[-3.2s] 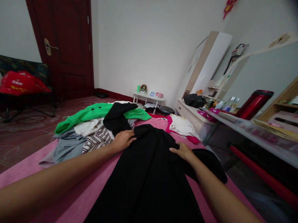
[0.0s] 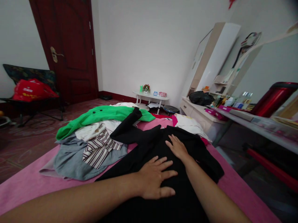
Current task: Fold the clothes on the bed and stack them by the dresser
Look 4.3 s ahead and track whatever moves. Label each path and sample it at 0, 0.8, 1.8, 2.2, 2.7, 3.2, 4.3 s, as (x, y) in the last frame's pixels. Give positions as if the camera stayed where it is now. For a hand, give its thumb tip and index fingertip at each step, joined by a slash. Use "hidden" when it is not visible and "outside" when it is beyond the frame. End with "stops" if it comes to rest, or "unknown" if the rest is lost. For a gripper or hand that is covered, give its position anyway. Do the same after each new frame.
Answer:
black long-sleeved top: (161, 167) (156, 171) (153, 178) (155, 184) (155, 186) stops
left hand: (176, 197)/(179, 173) (147, 133)/(146, 128) unknown
right hand: (166, 142)/(168, 136) (177, 137)/(179, 131) (162, 136)/(165, 132) (164, 142)/(168, 137) (171, 145)/(168, 143) stops

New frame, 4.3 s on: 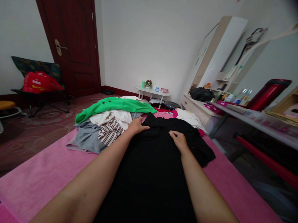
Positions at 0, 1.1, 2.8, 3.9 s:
black long-sleeved top: (156, 166) (159, 166) (165, 167) (161, 170)
left hand: (148, 128)/(144, 118) (153, 135)/(152, 128) (160, 146)/(163, 135) (160, 146)/(162, 139)
right hand: (170, 132)/(169, 132) (179, 125)/(180, 122) (214, 119)/(226, 112) (168, 136)/(171, 139)

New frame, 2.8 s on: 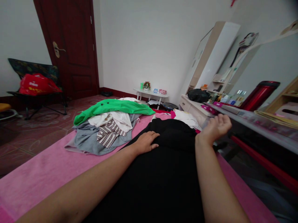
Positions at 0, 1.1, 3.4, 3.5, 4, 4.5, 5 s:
black long-sleeved top: (163, 167) (159, 170) (160, 150) (160, 143) (158, 157) (167, 158) (167, 160)
left hand: (158, 146)/(161, 135) (158, 146)/(160, 139) (158, 187)/(161, 194) (159, 154)/(165, 157) (152, 130)/(152, 125) stops
right hand: (209, 119)/(220, 113) (166, 136)/(169, 140) (162, 124)/(163, 124) (164, 123)/(164, 124) (167, 122)/(165, 123) (193, 133)/(194, 134) (195, 138)/(192, 137)

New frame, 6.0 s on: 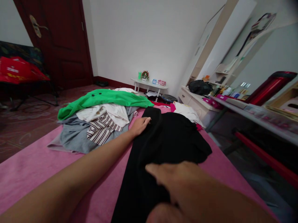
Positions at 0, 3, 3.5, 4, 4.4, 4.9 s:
black long-sleeved top: (163, 154) (167, 156) (168, 156) (164, 154) (159, 161) (160, 164)
left hand: (150, 118)/(152, 121) (169, 136)/(168, 128) (168, 137)/(168, 129) unknown
right hand: (156, 192)/(152, 177) (205, 141)/(209, 145) (239, 123)/(238, 124) (179, 134)/(174, 126) (175, 139)/(173, 132) (174, 144)/(174, 135)

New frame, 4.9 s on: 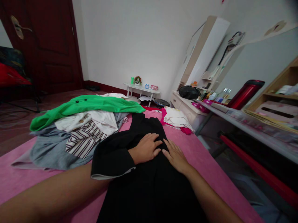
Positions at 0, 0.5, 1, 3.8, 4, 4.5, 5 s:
black long-sleeved top: (149, 173) (144, 175) (143, 163) (143, 158) (143, 160) (143, 170) (141, 189)
left hand: (159, 149)/(162, 142) (131, 124)/(136, 120) (144, 94)/(148, 95) (151, 147)/(152, 133) (151, 145)/(149, 131) (151, 144)/(148, 131) (147, 147)/(148, 135)
right hand: (164, 150)/(164, 140) (188, 200)/(186, 173) outside/(141, 191) unknown

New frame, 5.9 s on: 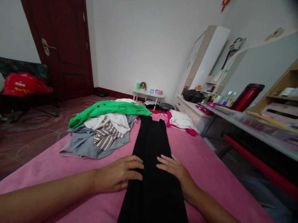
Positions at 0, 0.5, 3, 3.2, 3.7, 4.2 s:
black long-sleeved top: (152, 164) (160, 135) (158, 132) stops
left hand: (136, 186)/(146, 182) (151, 128)/(150, 132) (145, 130)/(149, 130) (159, 133)/(160, 125) (160, 141)/(159, 131) (159, 141)/(159, 133)
right hand: (164, 177)/(157, 167) (169, 131)/(165, 130) (176, 136)/(173, 131) (167, 138)/(165, 131) (169, 137)/(166, 135) (166, 111)/(163, 103)

